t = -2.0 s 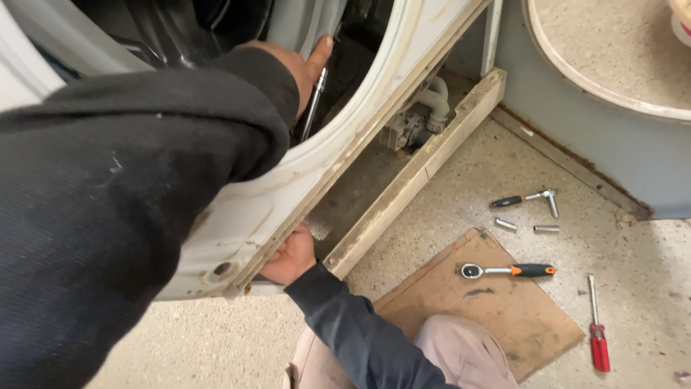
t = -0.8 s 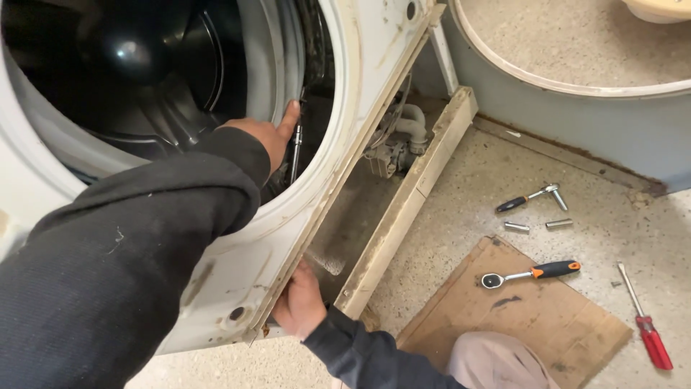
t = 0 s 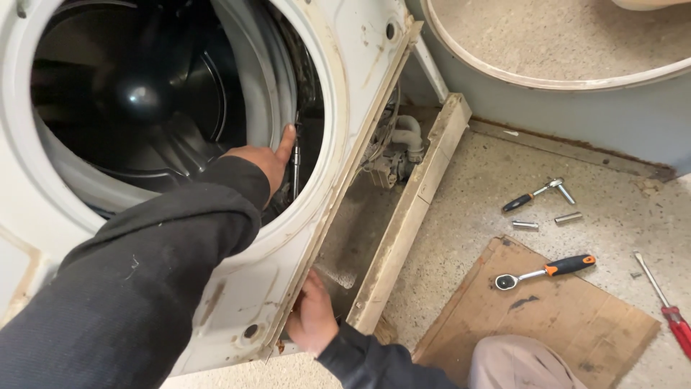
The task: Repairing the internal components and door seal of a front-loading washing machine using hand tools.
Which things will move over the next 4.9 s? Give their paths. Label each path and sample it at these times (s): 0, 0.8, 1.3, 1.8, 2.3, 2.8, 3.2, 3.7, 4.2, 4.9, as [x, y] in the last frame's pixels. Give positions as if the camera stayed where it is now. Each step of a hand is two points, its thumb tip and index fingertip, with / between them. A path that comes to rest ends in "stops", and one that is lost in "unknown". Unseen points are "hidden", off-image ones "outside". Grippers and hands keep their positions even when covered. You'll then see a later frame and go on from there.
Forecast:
left hand: [258, 179]/[287, 124] [261, 173]/[284, 124] [259, 176]/[284, 125] [264, 177]/[289, 127] [262, 174]/[288, 125] [272, 167]/[294, 124] [259, 174]/[287, 123] [270, 171]/[290, 125] stops
right hand: [295, 271]/[283, 267] [290, 275]/[281, 260] [292, 271]/[287, 281] [293, 266]/[288, 275] [291, 274]/[282, 261] [299, 268]/[290, 278] [291, 266]/[279, 254] [299, 267]/[288, 268] [293, 270]/[271, 267] [288, 282]/[276, 271]

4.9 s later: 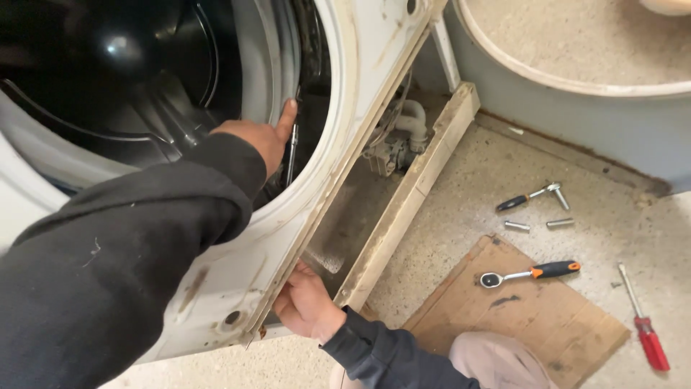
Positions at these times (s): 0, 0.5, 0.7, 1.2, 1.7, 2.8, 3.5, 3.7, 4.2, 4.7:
ratchet wrench with long chrome extension: [292, 160] [289, 190] [294, 190] hidden hidden [299, 251] [295, 270] [296, 274] [303, 264] [304, 261]
grey rubber door seal: [262, 95] [268, 136] [270, 147] [256, 189] [259, 229] stops
left hand: [265, 146]/[286, 97] [262, 157]/[288, 109] [253, 155]/[286, 111] [234, 175]/[264, 127] [237, 227]/[227, 149] [283, 291]/[297, 274] [281, 292]/[289, 270] [275, 292]/[280, 272] [289, 307]/[301, 295] [298, 304]/[305, 294]
right hand: [280, 265]/[267, 252] [274, 271]/[255, 271] [275, 278]/[266, 277] [256, 307]/[249, 305] [294, 301]/[279, 294] [300, 266]/[299, 258] [300, 270]/[301, 260] [308, 275]/[309, 263] [305, 266]/[305, 248] [308, 264]/[304, 248]

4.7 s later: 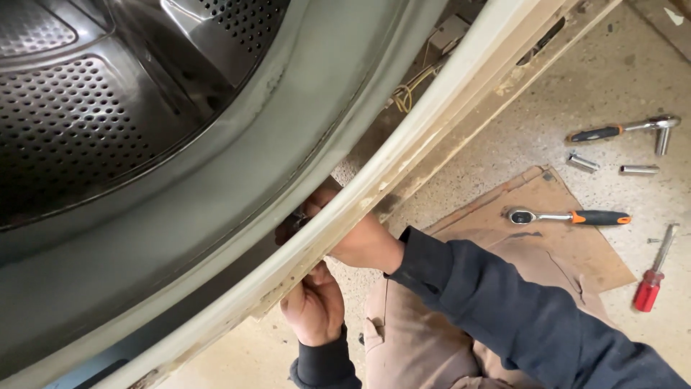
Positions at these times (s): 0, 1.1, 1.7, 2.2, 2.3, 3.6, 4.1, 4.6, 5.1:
ratchet wrench with long chrome extension: [298, 220] [296, 224] [285, 227] [296, 225] [298, 224] [321, 122] [311, 131] [297, 146] [291, 171]
grey rubber door seal: [243, 173] [243, 173] [243, 173] [243, 173] [243, 173] hidden [136, 120] [50, 222] hidden
left hand: [290, 268]/[299, 258] [296, 269]/[299, 261] [292, 272]/[285, 261] [276, 276]/[284, 265] [276, 275]/[291, 266] [294, 252]/[293, 245] [286, 246]/[281, 236] [269, 237]/[268, 226] [265, 238]/[265, 229]
right hand: [308, 234]/[299, 207] [311, 245]/[316, 241] [300, 249]/[300, 244] stops

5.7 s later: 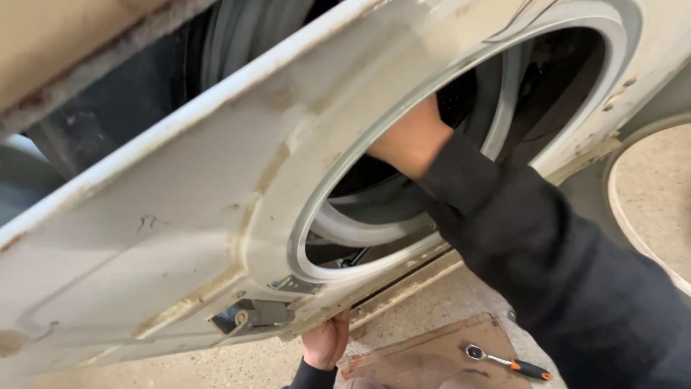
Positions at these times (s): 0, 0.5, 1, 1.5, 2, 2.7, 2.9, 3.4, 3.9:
ratchet wrench with long chrome extension: [355, 257] [361, 255] [363, 261] [378, 234] [369, 254] [372, 248] [377, 247] [359, 278] [368, 269]
grey rubber door seal: [383, 214] [383, 214] [383, 214] [352, 197] [352, 200] [335, 207] [335, 205] [348, 221] [342, 225]
left hand: [320, 296]/[328, 291] [321, 300]/[331, 297] [348, 308]/[345, 298] [344, 302]/[345, 297] [348, 309]/[345, 301] [345, 293]/[341, 280] [352, 296]/[344, 281] [326, 288]/[336, 275] [340, 304]/[344, 288]
right hand: [335, 89]/[337, 55] [269, 94]/[295, 21] [334, 208]/[318, 191] [392, 182]/[327, 179] [349, 224]/[339, 165] [349, 225]/[337, 169] [351, 221]/[348, 169] [340, 236]/[332, 196] [338, 235]/[332, 195]

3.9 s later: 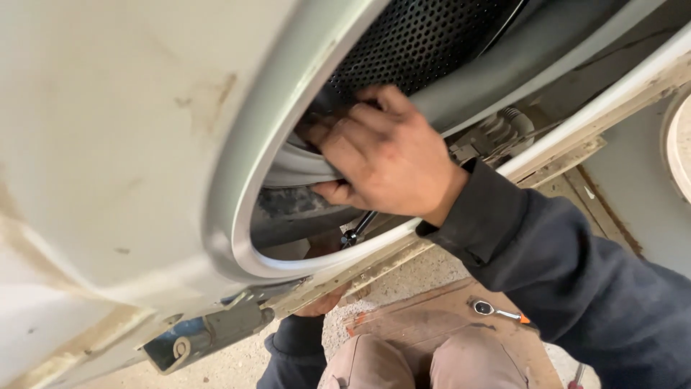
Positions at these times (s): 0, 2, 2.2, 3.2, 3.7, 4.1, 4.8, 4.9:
ratchet wrench with long chrome extension: [363, 224] [376, 148] [384, 144] [386, 145] [379, 148] [380, 149] [326, 198] [335, 196]
grey rubber door seal: [302, 165] hidden [340, 96] [353, 93] hidden hidden [392, 151] [392, 151]
left hand: [332, 262]/[336, 244] [324, 231]/[320, 220] [322, 231]/[320, 221] [320, 240]/[319, 231] [322, 238]/[321, 226] [320, 233]/[321, 226] [263, 235]/[286, 214] [267, 237]/[284, 220]

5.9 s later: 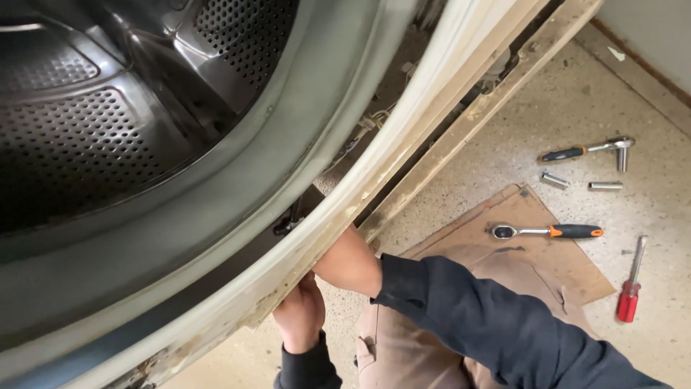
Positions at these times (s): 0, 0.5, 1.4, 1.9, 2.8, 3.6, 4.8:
ratchet wrench with long chrome extension: [288, 221] [286, 223] [294, 208] [295, 201] [288, 206] [284, 213] [288, 214]
left hand: [294, 268]/[296, 261] [288, 272]/[282, 260] [286, 260]/[279, 250] [303, 255]/[291, 242] [293, 251]/[287, 242] [287, 263]/[286, 257] [284, 270]/[276, 257]
right hand: [296, 246]/[296, 242] [300, 245]/[297, 240] [298, 241]/[292, 234] [302, 238]/[295, 228] [294, 246]/[290, 234] [310, 239]/[296, 230] [292, 252]/[285, 235]

